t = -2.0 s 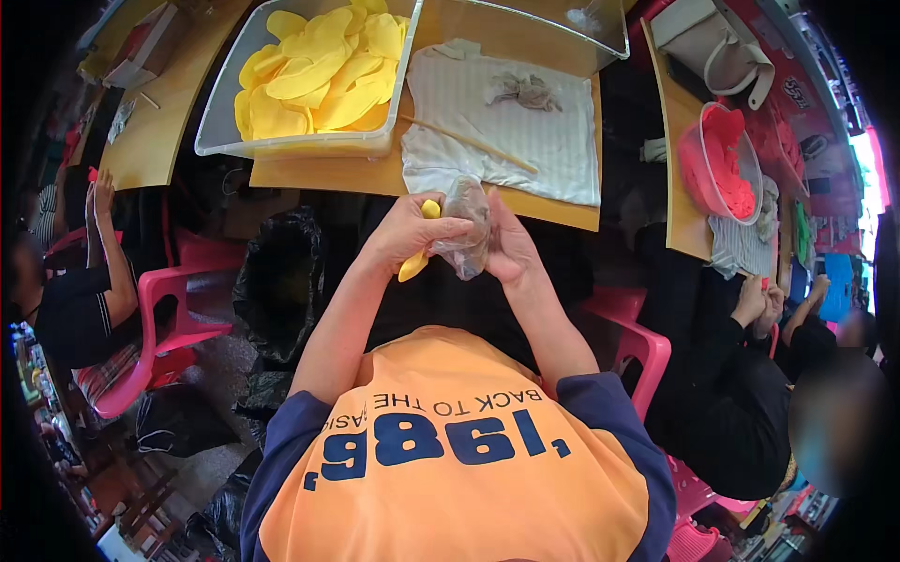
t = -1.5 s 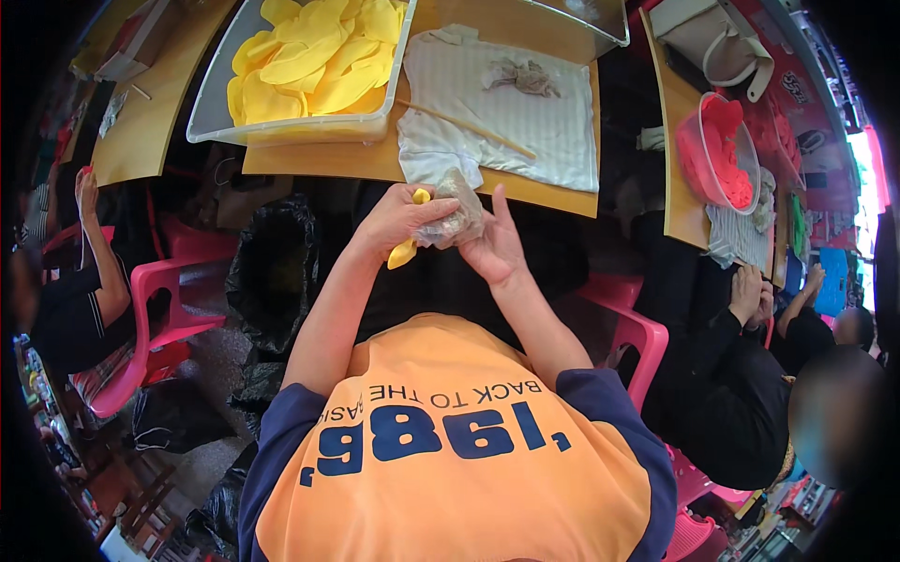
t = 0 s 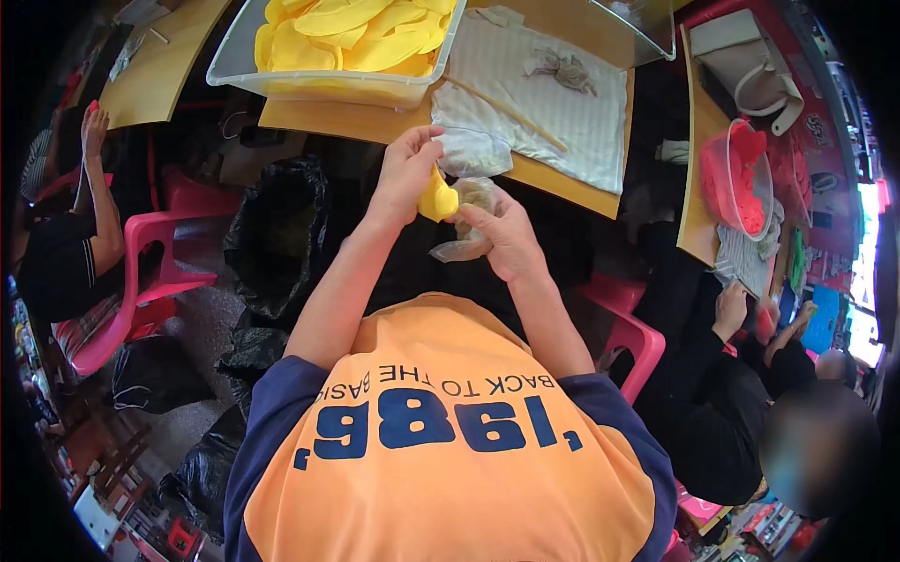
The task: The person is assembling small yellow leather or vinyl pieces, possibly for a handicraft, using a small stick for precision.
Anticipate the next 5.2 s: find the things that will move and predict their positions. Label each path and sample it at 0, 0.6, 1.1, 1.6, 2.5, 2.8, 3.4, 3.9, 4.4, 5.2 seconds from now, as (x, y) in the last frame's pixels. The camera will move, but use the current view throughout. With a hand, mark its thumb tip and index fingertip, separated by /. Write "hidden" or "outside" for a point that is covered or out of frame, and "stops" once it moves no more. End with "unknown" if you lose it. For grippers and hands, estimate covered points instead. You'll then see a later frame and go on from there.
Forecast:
yellow fabric shell piece: (437, 198) (443, 196) (437, 166) (447, 177) (444, 174) (444, 174) (456, 176) (425, 179) (426, 184) (440, 188)
gray filling sachet: (471, 218) (473, 213) (496, 205) (486, 209) (493, 213) (490, 213) (479, 229) (456, 244) (468, 243) (477, 220)
left hand: (442, 148)/(449, 136) (429, 141)/(443, 121) (429, 163)/(441, 166) (438, 174)/(453, 176) (433, 171)/(450, 177) (435, 172)/(451, 176) (445, 177)/(460, 177) (443, 177)/(449, 182) (441, 173)/(453, 193) (446, 166)/(460, 187)
right hand: (465, 206)/(460, 191) (458, 198)/(469, 174) (480, 193)/(491, 172) (475, 200)/(480, 185) (480, 205)/(485, 192) (475, 204)/(479, 193) (460, 226)/(463, 214) (440, 251)/(440, 236) (456, 248)/(455, 233) (461, 207)/(463, 200)

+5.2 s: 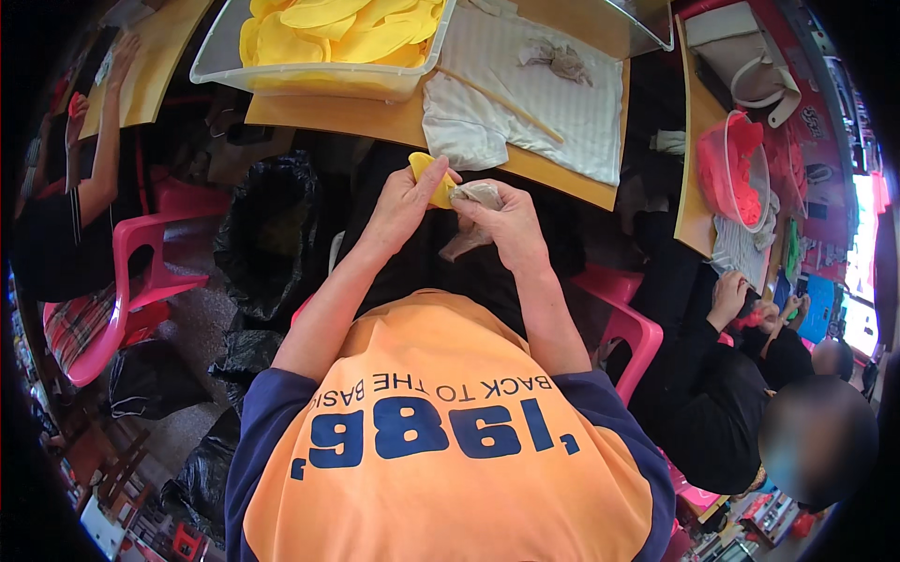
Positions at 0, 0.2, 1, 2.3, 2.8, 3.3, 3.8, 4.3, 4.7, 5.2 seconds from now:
yellow fabric shell piece: (436, 181) (441, 182) (443, 174) (473, 92) (470, 94) (479, 93) (464, 94) (472, 100) (461, 110) (468, 129)
gray filling sachet: (474, 214) (474, 222) (472, 214) (496, 129) (495, 126) (497, 126) (493, 123) (508, 136) (494, 149) (495, 156)
left hand: (442, 158)/(456, 180) (444, 160)/(457, 176) (447, 164)/(453, 174) (488, 97)/(487, 99) (485, 93)/(489, 105) (480, 86)/(489, 103) (468, 87)/(473, 97) (475, 92)/(480, 106) (469, 105)/(477, 122) (469, 107)/(479, 138)
right hand: (458, 201)/(459, 194) (463, 205)/(460, 203) (463, 195)/(469, 191) (488, 117)/(493, 108) (490, 112)/(489, 99) (488, 107)/(494, 104) (488, 110)/(492, 105) (498, 123)/(494, 116) (486, 133)/(475, 131) (493, 133)/(490, 123)

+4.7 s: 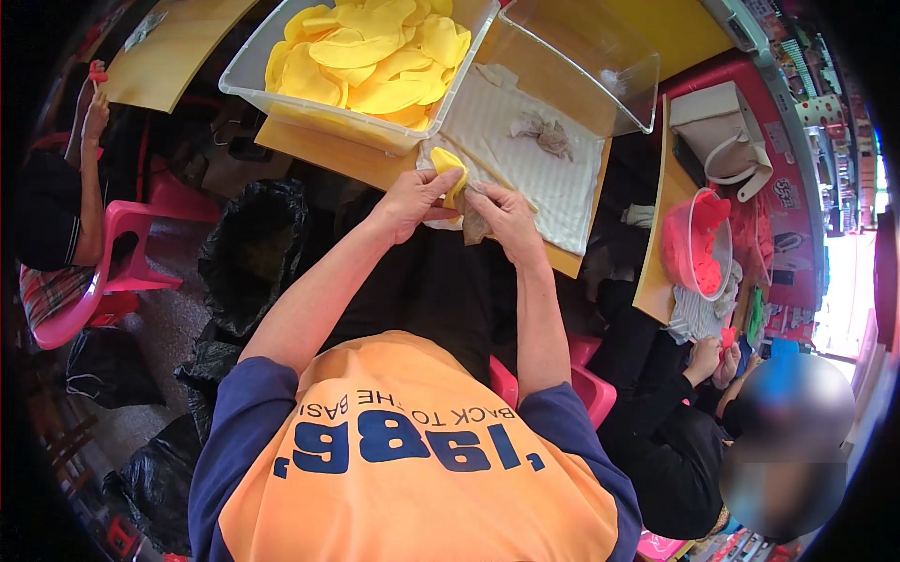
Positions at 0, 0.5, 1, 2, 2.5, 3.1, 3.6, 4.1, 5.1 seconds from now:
yellow fabric shell piece: (450, 171) (453, 190) (453, 197) (443, 218) (441, 205) (433, 215) (428, 213) (414, 211) (416, 256)
gray filling sachet: (474, 211) (474, 218) (476, 217) (471, 209) (468, 231) (460, 223) (458, 222) (434, 245) (433, 276)
left hand: (457, 168)/(462, 184) (458, 170)/(461, 199) (458, 181)/(462, 201) (449, 196)/(458, 222) (438, 199)/(440, 203) (437, 213)/(438, 214) (437, 219)/(439, 216) (430, 213)/(436, 217) (419, 261)/(429, 264)
right hand: (469, 196)/(459, 192) (475, 197)/(473, 187) (466, 207)/(468, 195) (460, 204)/(469, 200) (465, 203)/(458, 203) (444, 215)/(448, 212) (440, 221)/(448, 211) (434, 230)/(427, 235) (439, 277)/(420, 234)

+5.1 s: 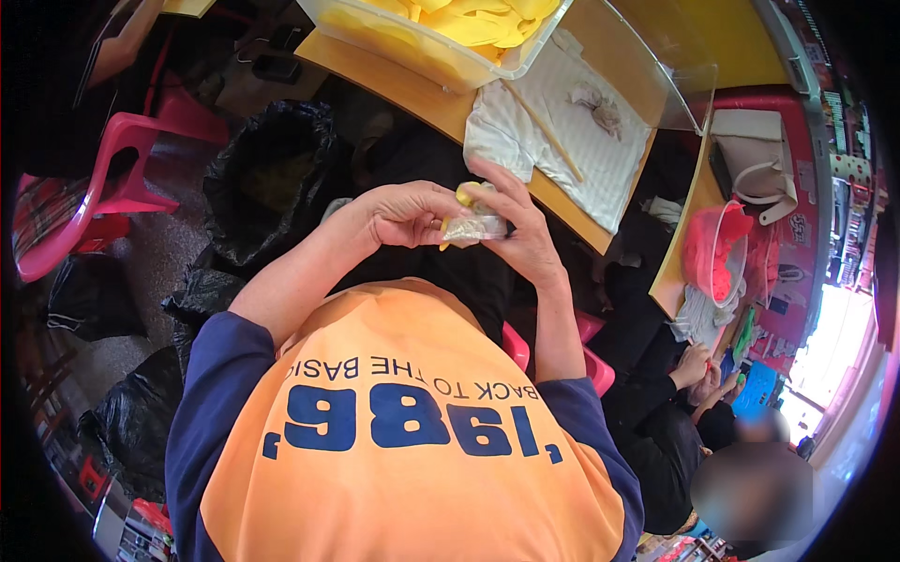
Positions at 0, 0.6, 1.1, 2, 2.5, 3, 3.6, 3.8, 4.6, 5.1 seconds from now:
gray filling sachet: (475, 225) (492, 201) (484, 210) (487, 211) (485, 209) (481, 209) (481, 208) (478, 210) (491, 229) (464, 232)
left hand: (463, 207)/(471, 212) (466, 198)/(462, 179) (447, 199)/(450, 177) (459, 208)/(459, 191) (449, 194)/(452, 183) (455, 211)/(452, 197) (455, 205)/(453, 197) (453, 199)/(452, 195) (472, 225)/(473, 208) (451, 207)/(454, 207)
right hand: (480, 228)/(475, 178) (488, 207)/(481, 193) (474, 222)/(481, 196) (475, 218)/(490, 198) (474, 216)/(491, 196) (469, 216)/(486, 196) (472, 212)/(483, 194) (484, 211)/(488, 199) (483, 218)/(487, 214) (454, 225)/(454, 211)

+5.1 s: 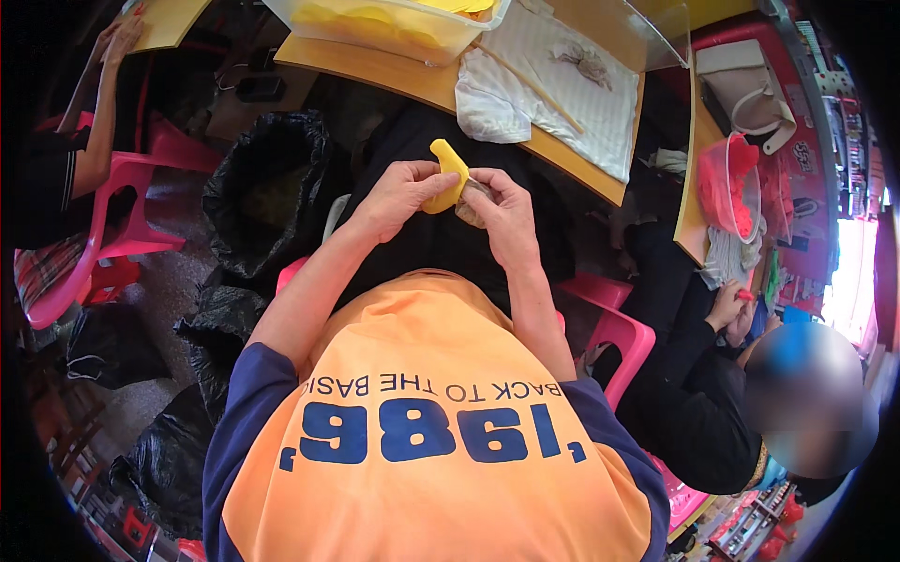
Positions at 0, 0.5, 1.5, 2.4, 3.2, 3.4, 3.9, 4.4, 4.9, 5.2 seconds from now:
yellow fabric shell piece: (449, 174) (437, 170) (430, 164) (426, 151) (419, 152) (421, 151) (421, 157) stops
gray filling sachet: (472, 201) (466, 184) (453, 177) (452, 163) (432, 156) (441, 152) (447, 150) (446, 146) (440, 153) (441, 152)
left hand: (455, 175)/(458, 178) (449, 179)/(447, 171) (438, 161)/(439, 154) (430, 149)/(432, 144) (421, 141)/(426, 145) (422, 139)/(430, 142) (418, 139)/(427, 138) (423, 139)/(432, 140) (415, 135)/(422, 132) (421, 140)/(430, 139)
right hand: (461, 195)/(458, 182) (461, 166)/(475, 145) (445, 185)/(445, 172) (461, 158)/(462, 146) (433, 165)/(433, 154) (441, 156)/(444, 145) (451, 152)/(460, 134) (453, 150)/(458, 127) (434, 164)/(444, 153) (437, 164)/(439, 152)

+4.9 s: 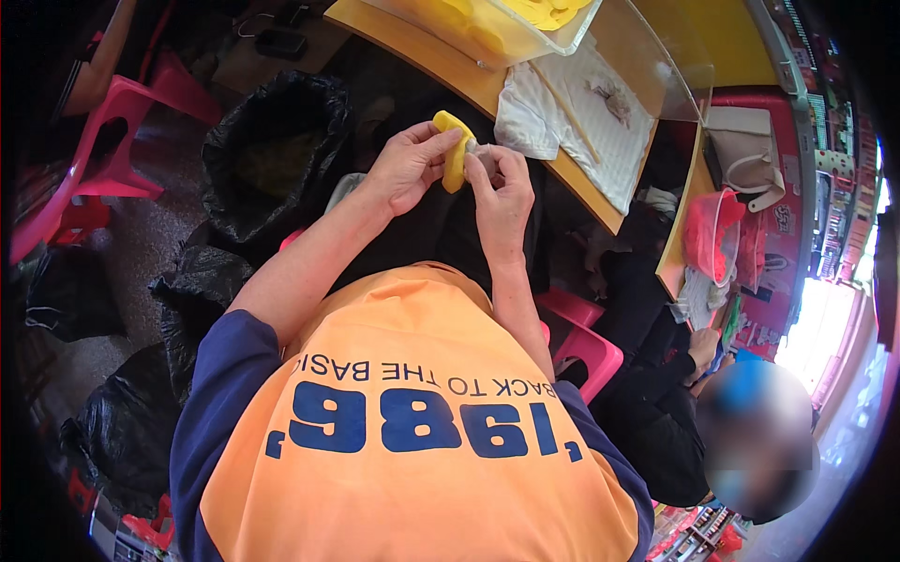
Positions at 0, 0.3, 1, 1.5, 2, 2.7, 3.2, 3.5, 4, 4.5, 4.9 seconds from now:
yellow fabric shell piece: (454, 150) (458, 155) (458, 151) (458, 156) (453, 141) (570, 115) (513, 130) (468, 137) (468, 141) (464, 140) (463, 146)
gray filling sachet: (474, 153) (475, 153) (478, 152) (481, 152) (477, 141) (583, 135) (536, 140) (491, 148) (490, 150) (487, 147) (483, 140)
left hand: (454, 130)/(458, 128) (459, 137)/(464, 137) (456, 134)/(462, 133) (461, 141)/(467, 141) (455, 130)/(473, 130) (457, 126)/(487, 144) (471, 141)/(485, 138) (465, 133)/(479, 134) (473, 147)/(485, 151) (468, 136)/(480, 147) (470, 144)/(482, 155)
right hand: (466, 163)/(477, 154) (469, 163)/(471, 152) (464, 167)/(474, 156) (480, 158)/(499, 137) (464, 160)/(492, 140) (571, 141)/(585, 139) (528, 149)/(530, 143) (484, 166)/(496, 139) (460, 180)/(479, 155) (475, 174)/(499, 148) (461, 177)/(475, 148)

